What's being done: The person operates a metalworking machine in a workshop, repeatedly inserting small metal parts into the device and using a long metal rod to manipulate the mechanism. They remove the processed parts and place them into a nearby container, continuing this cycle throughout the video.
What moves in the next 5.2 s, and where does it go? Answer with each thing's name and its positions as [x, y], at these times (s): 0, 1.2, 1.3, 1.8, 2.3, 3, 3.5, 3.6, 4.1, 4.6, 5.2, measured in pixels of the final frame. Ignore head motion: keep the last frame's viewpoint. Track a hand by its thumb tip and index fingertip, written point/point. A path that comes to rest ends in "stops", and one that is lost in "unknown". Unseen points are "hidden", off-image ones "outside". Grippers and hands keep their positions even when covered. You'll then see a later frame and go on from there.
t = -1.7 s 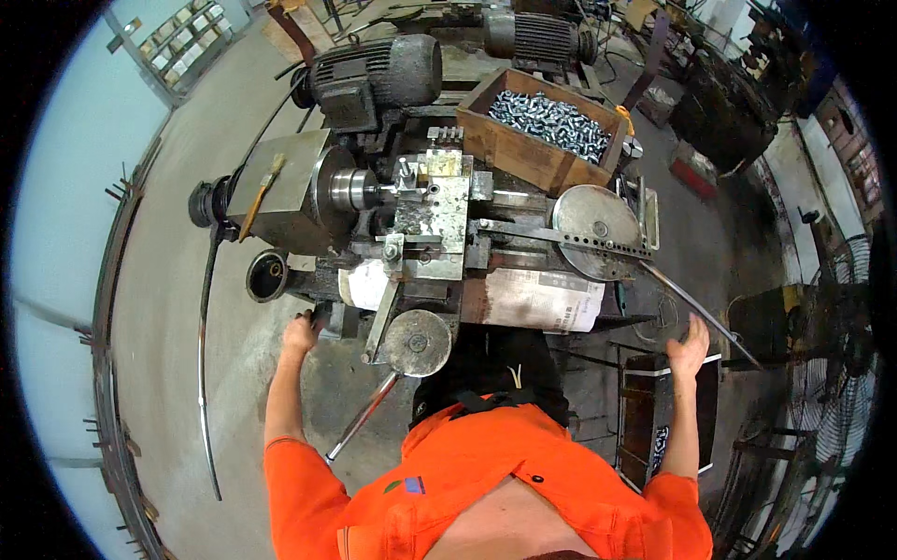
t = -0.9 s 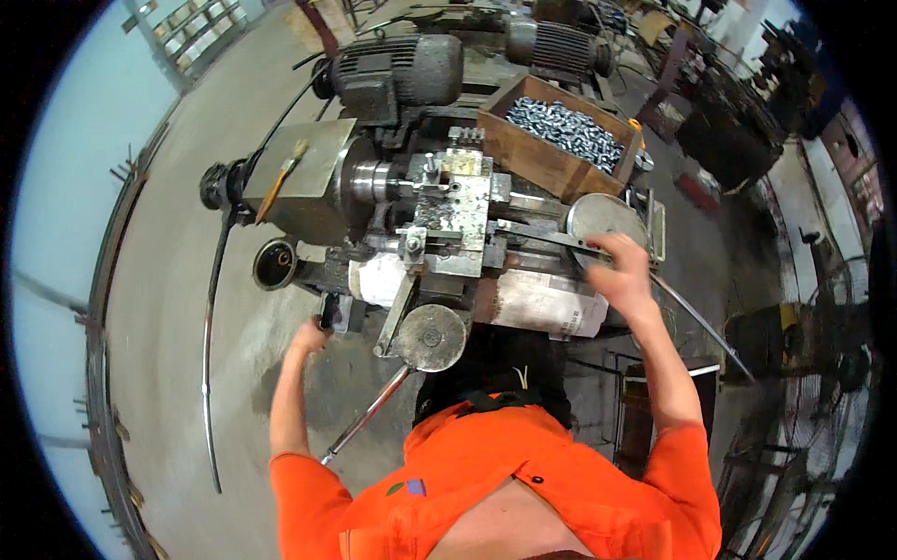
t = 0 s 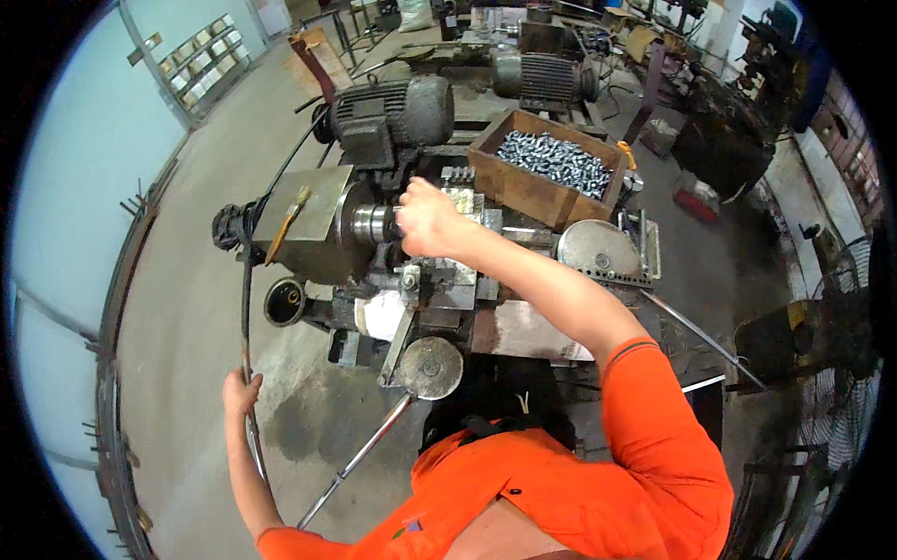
long curved metal clamp lever: [245, 357] [220, 299] [214, 297] [215, 322] [214, 332] [247, 393] [247, 393] [247, 393] [247, 393] [250, 390] [208, 373]
small shiny metal part: hidden hidden hidden hidden [645, 408] [588, 337] [508, 303] [501, 299] [425, 235] [413, 214] [417, 215]
left hand: [257, 376]/[250, 378] [228, 370]/[227, 369] [226, 372]/[226, 371] [244, 377]/[239, 377] [248, 380]/[242, 381] [390, 295]/[395, 286] [499, 309]/[503, 327] [492, 306]/[487, 330] [309, 311]/[311, 310] [267, 398]/[260, 401] [202, 389]/[199, 389]
right hand: [414, 239]/[417, 228] [674, 440]/[672, 437] [662, 447]/[661, 443] [646, 433]/[647, 418] [641, 429]/[645, 420] [615, 391]/[601, 353] [523, 354]/[503, 328] [510, 350]/[496, 328] [436, 267]/[426, 252] [417, 244]/[417, 232] [414, 246]/[414, 233]

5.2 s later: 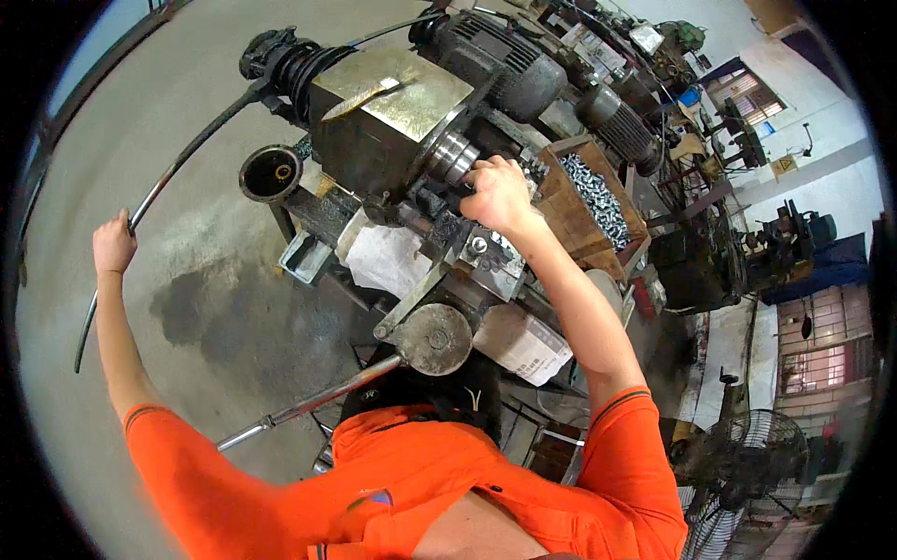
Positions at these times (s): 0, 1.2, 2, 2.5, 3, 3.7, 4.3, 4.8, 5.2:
long curved metal clamp lever: [142, 210] [153, 209] [153, 209] [153, 209] [153, 209] [155, 208] [192, 213] [200, 191] [187, 161]
long steel feed lever on large disc: hidden [616, 411] [561, 421] [633, 418] stops
short black switch handle: hidden [258, 255] [281, 239] [281, 234] [296, 241] hidden hidden hidden hidden
small shiny metal part: [472, 171] [448, 166] [448, 166] [448, 166] [448, 166] [431, 157] [532, 217] hidden hidden
left hand: [124, 226]/[122, 225] [259, 266]/[258, 252] [257, 291]/[256, 282] [284, 243]/[279, 226] [301, 255]/[285, 248] [157, 222]/[143, 215] [206, 242]/[204, 243] [207, 223]/[203, 223] [197, 201]/[196, 205]
right hand: [470, 202]/[475, 190] [610, 428]/[622, 421] [528, 457]/[533, 450] [594, 426]/[617, 410] [576, 430]/[581, 421] [457, 199]/[456, 190] [549, 249]/[555, 242] [607, 316]/[608, 293] [572, 474]/[573, 470]

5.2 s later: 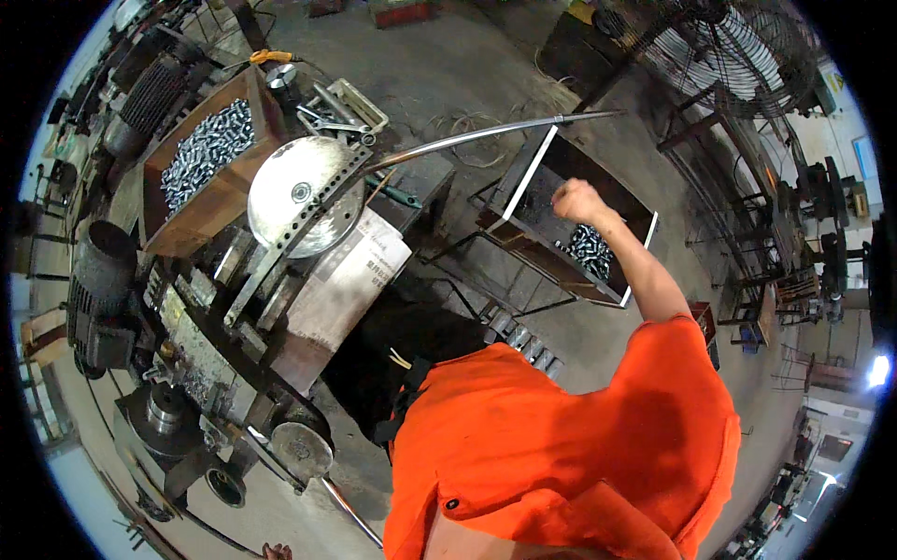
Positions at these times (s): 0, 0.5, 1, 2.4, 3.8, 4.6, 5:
long curved metal clamp lever: [238, 546] [234, 546] [263, 555] outside outside outside outside
long steel feed lever on large disc: [484, 133] [484, 133] [484, 133] [484, 133] hidden hidden [467, 146]
small shiny metal part: hidden hidden hidden [243, 431] [168, 377] stops
left hand: [261, 538]/[264, 535] [258, 537]/[262, 537] [274, 549]/[278, 550] [245, 425]/[260, 418] [301, 552]/[299, 557] [278, 499]/[267, 503] [281, 474]/[273, 469]
right hand: [560, 206]/[557, 198] [548, 238]/[557, 237] [545, 233]/[552, 238] [295, 434]/[258, 438] [193, 381]/[185, 374] [199, 319]/[173, 318] [448, 141]/[431, 121]

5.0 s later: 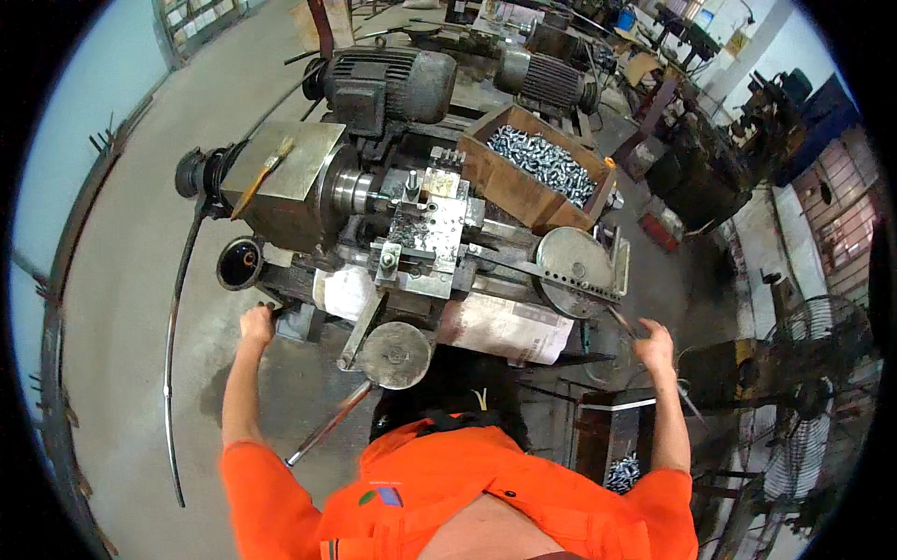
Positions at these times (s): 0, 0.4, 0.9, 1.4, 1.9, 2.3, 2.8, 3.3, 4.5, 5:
long curved metal clamp lever: [171, 336] [171, 336] [171, 336] [171, 336] [171, 336] [171, 336] [168, 304] [196, 350] [175, 277] [187, 284]
long steel feed lever on large disc: [659, 357] [601, 383] [580, 383] [659, 361] stops
short black switch handle: [269, 307] [277, 315] [277, 315] [270, 311] [285, 314] [290, 311] hidden hidden hidden hidden
left hand: [270, 321]/[271, 311] [256, 376]/[253, 371] [264, 361]/[260, 353] [274, 320]/[265, 308] [297, 320]/[285, 327] [291, 322]/[280, 318] [178, 303]/[171, 294] [207, 361]/[195, 369] [176, 294]/[173, 299] [186, 305]/[181, 307]
right hand: [640, 343]/[644, 324] [598, 431]/[603, 420] [568, 437]/[571, 429] [637, 380]/[654, 358] [602, 404]/[604, 393] [597, 328]/[598, 308] [405, 224]/[400, 207] [379, 222]/[378, 212] [628, 430]/[628, 426] [593, 450]/[591, 454]

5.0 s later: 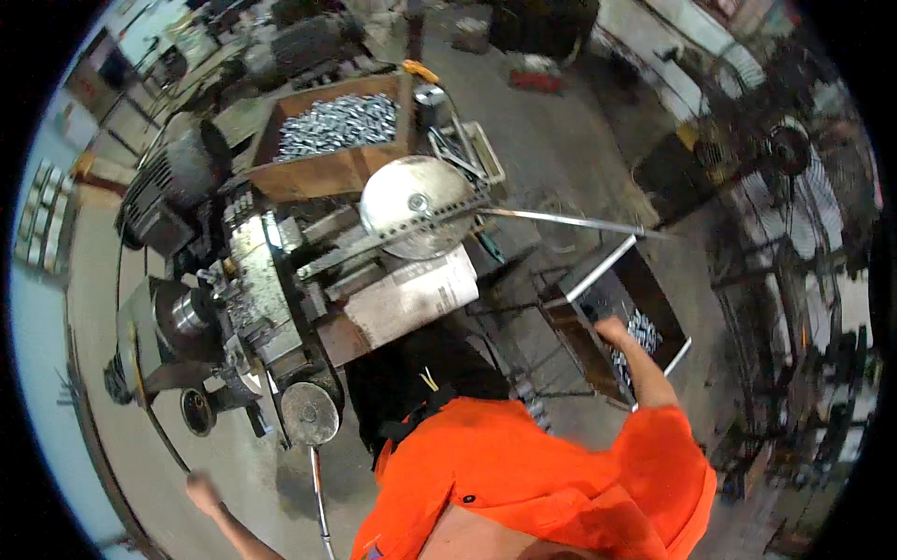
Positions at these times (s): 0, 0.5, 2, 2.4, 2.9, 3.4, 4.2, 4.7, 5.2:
long curved metal clamp lever: [179, 462] [175, 470] [218, 537] [218, 537] [204, 523] [180, 504] [194, 508] stops
long steel feed lever on large disc: [575, 221] [575, 221] hidden hidden hidden hidden [583, 215] [518, 306] [534, 291]
small shiny metal part: hidden [562, 271] [218, 339] [207, 294] [210, 291] [207, 302] stops
left hand: [197, 472]/[196, 476] [204, 472]/[187, 464] [230, 412]/[213, 391] [232, 523]/[223, 522] [220, 526]/[216, 527] [196, 496]/[186, 494] [278, 450]/[272, 442] [335, 471]/[327, 463] [337, 469]/[331, 462]
right hand: [594, 330]/[595, 335] [576, 271]/[561, 268] [257, 345]/[235, 338] [232, 306]/[227, 293] [231, 308]/[226, 296] [241, 303]/[217, 291] [598, 235]/[600, 212] [546, 360]/[543, 349] [562, 334]/[559, 319]

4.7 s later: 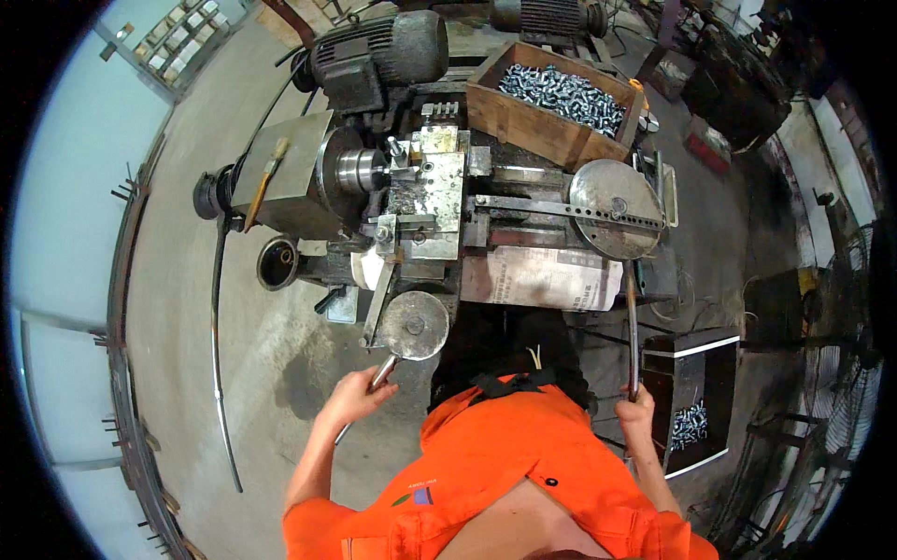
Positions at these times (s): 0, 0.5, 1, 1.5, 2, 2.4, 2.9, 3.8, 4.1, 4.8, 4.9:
long curved metal clamp lever: [214, 343] [214, 343] [214, 343] [214, 343] [214, 343] [214, 338] [241, 340] [218, 308] [220, 292] [224, 298] [226, 306]
long steel feed lever on large disc: [634, 343] [650, 339] [718, 301] stops
small shiny metal part: [385, 169] [385, 169] [385, 169] [385, 169] [385, 169] [368, 167] [404, 147] hidden hidden hidden hidden
small shiny metal part: hidden hidden hidden hidden hidden hidden hidden hidden hidden [680, 400] [694, 387]
left hand: [389, 387]/[384, 376] [390, 387]/[387, 377] [322, 310]/[313, 305] [345, 298]/[340, 312] [332, 317]/[327, 312] [219, 346]/[210, 349] [256, 350]/[251, 351] [243, 334]/[242, 336] [249, 328]/[244, 329] [252, 337]/[243, 335] [245, 340]/[233, 335]
right hand: [626, 403]/[628, 392] [648, 390]/[653, 376] [683, 329]/[702, 296] [651, 358]/[655, 343] [610, 256]/[607, 225] [385, 197]/[382, 186] [423, 169]/[428, 156] [709, 374]/[709, 365] [669, 414]/[670, 408] [667, 416]/[671, 403] [682, 405]/[687, 390]

